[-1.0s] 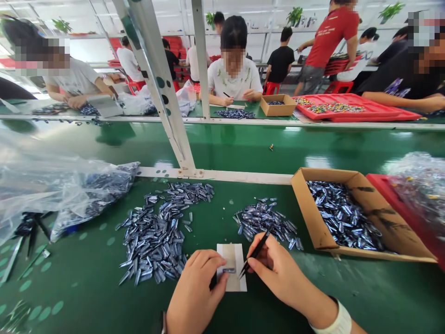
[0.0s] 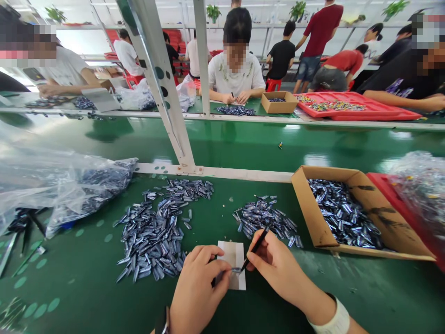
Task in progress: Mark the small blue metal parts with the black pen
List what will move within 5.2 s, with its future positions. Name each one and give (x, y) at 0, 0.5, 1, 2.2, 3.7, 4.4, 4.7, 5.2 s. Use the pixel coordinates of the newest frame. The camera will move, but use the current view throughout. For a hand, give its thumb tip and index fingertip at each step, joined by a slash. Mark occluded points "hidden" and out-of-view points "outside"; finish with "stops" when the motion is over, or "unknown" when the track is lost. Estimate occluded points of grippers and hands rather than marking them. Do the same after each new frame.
black pen-like tweezers: (254, 249) (257, 245) (257, 245) (300, 225) (260, 246) (256, 253) (255, 252) (260, 248)
left hand: (222, 270)/(231, 275) (222, 270)/(231, 275) (222, 269)/(230, 275) (188, 227)/(195, 219) (224, 274)/(232, 278) (224, 276)/(233, 281) stops
right hand: (247, 253)/(251, 249) (246, 248)/(253, 246) (246, 248)/(252, 247) (279, 225)/(287, 223) (251, 250)/(257, 245) (249, 259)/(252, 252) (247, 258)/(251, 252) (250, 251)/(257, 247)

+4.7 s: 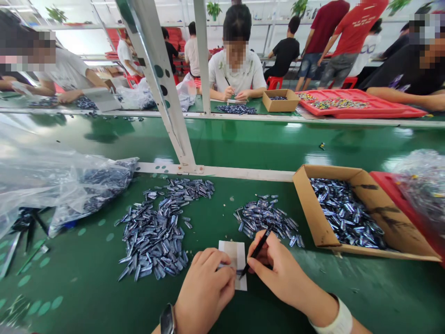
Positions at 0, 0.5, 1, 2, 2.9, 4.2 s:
black pen-like tweezers: (257, 251) (261, 247) (262, 246) (265, 247) (293, 227) (255, 253)
left hand: (226, 275)/(234, 283) (226, 275)/(235, 283) (226, 275)/(235, 282) (225, 277)/(240, 278) (178, 219)/(183, 221) (226, 272)/(235, 276)
right hand: (248, 258)/(252, 252) (251, 251)/(258, 246) (251, 253)/(257, 247) (256, 254)/(259, 249) (277, 231)/(282, 226) (248, 259)/(252, 255)

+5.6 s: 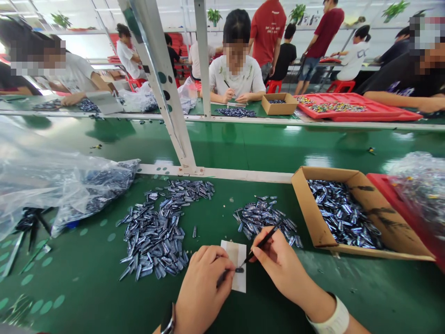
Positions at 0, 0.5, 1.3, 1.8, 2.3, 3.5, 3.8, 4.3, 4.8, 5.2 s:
black pen-like tweezers: (259, 246) (260, 245) (260, 246) (261, 245) (261, 248) (300, 226) (287, 229) (256, 256) stops
left hand: (225, 270)/(234, 274) (225, 272)/(234, 275) (226, 271)/(234, 274) (225, 271)/(234, 276) (225, 271)/(234, 275) (195, 238)/(197, 229) (193, 234)/(197, 236) (224, 276)/(235, 278) (221, 279)/(232, 281) (216, 274)/(230, 275)
right hand: (252, 246)/(257, 245) (251, 246)/(257, 245) (251, 248)/(256, 247) (251, 248)/(255, 246) (252, 251)/(255, 249) (283, 225)/(292, 224) (273, 233)/(278, 229) (248, 269)/(249, 261) (250, 264)/(250, 259) (248, 265)/(250, 261)

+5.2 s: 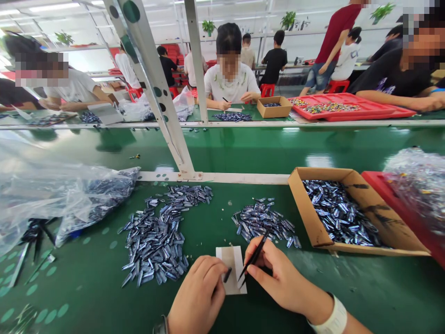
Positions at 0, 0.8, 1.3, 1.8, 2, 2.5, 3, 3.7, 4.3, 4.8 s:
small blue metal part: (227, 275) (222, 277) (228, 278) (234, 279) (234, 279) (234, 280) (235, 280) (235, 280) (237, 280) hidden
left hand: (216, 277)/(229, 278) (222, 276)/(223, 283) (223, 279)/(234, 280) (222, 280)/(232, 284) (221, 281)/(230, 286) (225, 280)/(233, 288) (226, 280)/(232, 288) (225, 279)/(232, 287) (222, 284)/(234, 286) (221, 282)/(238, 276)
right hand: (246, 267)/(248, 263) (245, 267)/(247, 264) (245, 268)/(247, 265) (245, 267)/(247, 264) (245, 268)/(247, 264) (245, 267)/(247, 263) (245, 265)/(248, 262) (244, 258)/(249, 256) (246, 261)/(248, 260) (251, 254)/(254, 252)

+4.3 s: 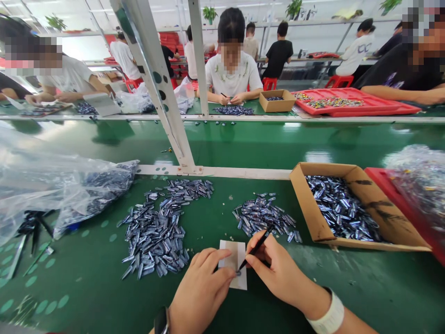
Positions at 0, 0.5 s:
left hand: (222, 277)/(235, 279) (222, 275)/(239, 269)
right hand: (247, 255)/(249, 254) (253, 248)/(255, 246)

